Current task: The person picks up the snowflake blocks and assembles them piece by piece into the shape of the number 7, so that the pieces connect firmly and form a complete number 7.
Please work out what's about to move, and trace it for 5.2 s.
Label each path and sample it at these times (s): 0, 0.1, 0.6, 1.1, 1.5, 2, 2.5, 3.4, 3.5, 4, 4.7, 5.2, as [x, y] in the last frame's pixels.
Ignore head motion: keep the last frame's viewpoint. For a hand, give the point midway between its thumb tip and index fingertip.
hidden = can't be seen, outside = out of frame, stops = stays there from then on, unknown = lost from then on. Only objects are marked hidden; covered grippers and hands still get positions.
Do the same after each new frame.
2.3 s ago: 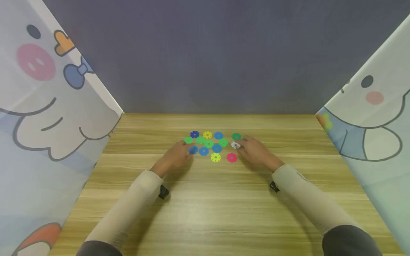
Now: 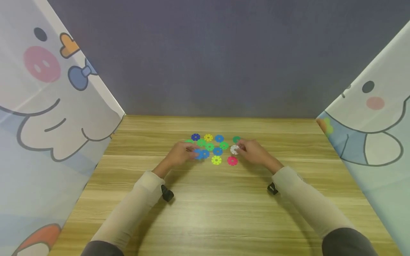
blue snowflake block: [199, 154] [201, 154] [211, 153] [214, 153] [214, 152] [214, 151] [215, 155] [216, 155] [216, 155] [218, 153] [215, 152] [210, 152]
white snowflake block: [234, 149] [233, 150] [227, 151] [224, 153] [224, 152] [224, 150] [221, 155] [221, 155] [222, 155] [223, 153] [221, 152] [218, 152]
left hand: [198, 153] [200, 154] [209, 154] [211, 154] [212, 153] [213, 152] [213, 155] [213, 155] [214, 156] [216, 154] [215, 154] [210, 154]
right hand: [237, 151] [235, 151] [228, 153] [226, 156] [226, 154] [226, 153] [224, 159] [224, 160] [224, 161] [226, 159] [223, 157] [228, 157]

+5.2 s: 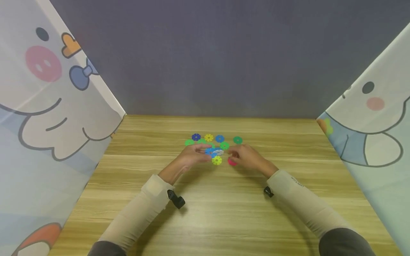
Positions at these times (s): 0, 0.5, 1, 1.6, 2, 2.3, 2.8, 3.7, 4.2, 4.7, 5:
right hand: [228, 157] [233, 163] [234, 163] [233, 157] [230, 154] stops

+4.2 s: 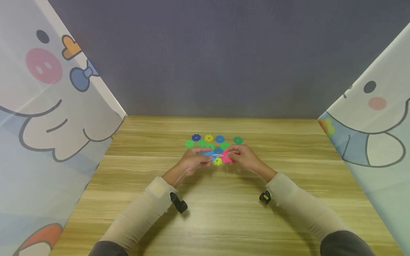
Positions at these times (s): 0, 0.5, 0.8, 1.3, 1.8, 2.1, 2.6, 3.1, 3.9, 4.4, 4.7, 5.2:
right hand: [226, 156] [227, 156] [227, 156] [228, 154] [226, 154] [226, 154] [225, 155] [225, 155] [225, 156] [225, 148] [229, 141] [237, 136]

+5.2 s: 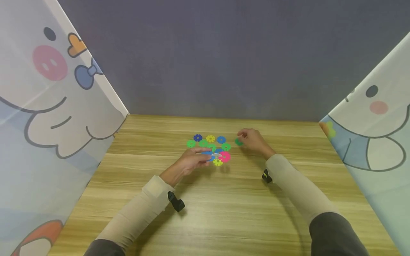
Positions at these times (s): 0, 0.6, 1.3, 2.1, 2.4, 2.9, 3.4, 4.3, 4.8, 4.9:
dark green snowflake block: [239, 142] [239, 141] [242, 141] [235, 146] [233, 148] [231, 149] [231, 152] stops
right hand: [239, 137] [240, 141] [242, 142] [234, 149] [232, 153] [231, 156] [230, 158] stops

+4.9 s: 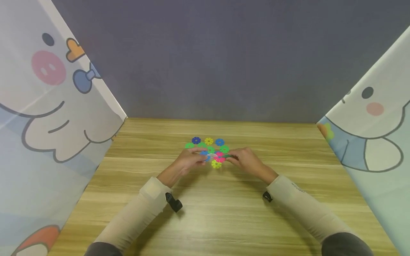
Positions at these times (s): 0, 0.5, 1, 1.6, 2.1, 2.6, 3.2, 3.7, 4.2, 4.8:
pink snowflake block: [220, 157] [217, 158] [215, 159] [213, 160] [208, 159] [206, 160] stops
dark green snowflake block: [227, 156] [225, 156] [223, 158] [221, 158] [216, 159] [215, 159] stops
left hand: [206, 156] [211, 157] [217, 161] [217, 162] [212, 162] [209, 162] stops
right hand: [227, 163] [224, 162] [221, 163] [221, 164] [225, 157] [227, 150] stops

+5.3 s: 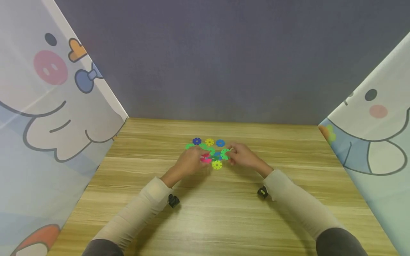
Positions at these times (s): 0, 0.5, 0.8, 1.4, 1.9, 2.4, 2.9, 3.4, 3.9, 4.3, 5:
blue snowflake block: hidden hidden hidden hidden hidden hidden hidden [202, 157] [196, 172] [201, 182] [208, 188]
white snowflake block: hidden hidden hidden hidden hidden hidden hidden [206, 159] [202, 168] [206, 175] [209, 179]
pink snowflake block: [206, 159] [206, 158] [207, 159] [208, 159] [208, 159] [208, 160] [208, 160] [209, 160] [209, 165] [209, 169] [210, 172]
light green snowflake block: [225, 154] [225, 156] [224, 157] [222, 157] [221, 159] [220, 159] [221, 160] [221, 160] [220, 159] [217, 160] [213, 158]
right hand: [226, 154] [226, 157] [225, 156] [223, 156] [222, 158] [221, 160] [221, 159] [221, 158] [220, 156] [216, 156] [213, 152]

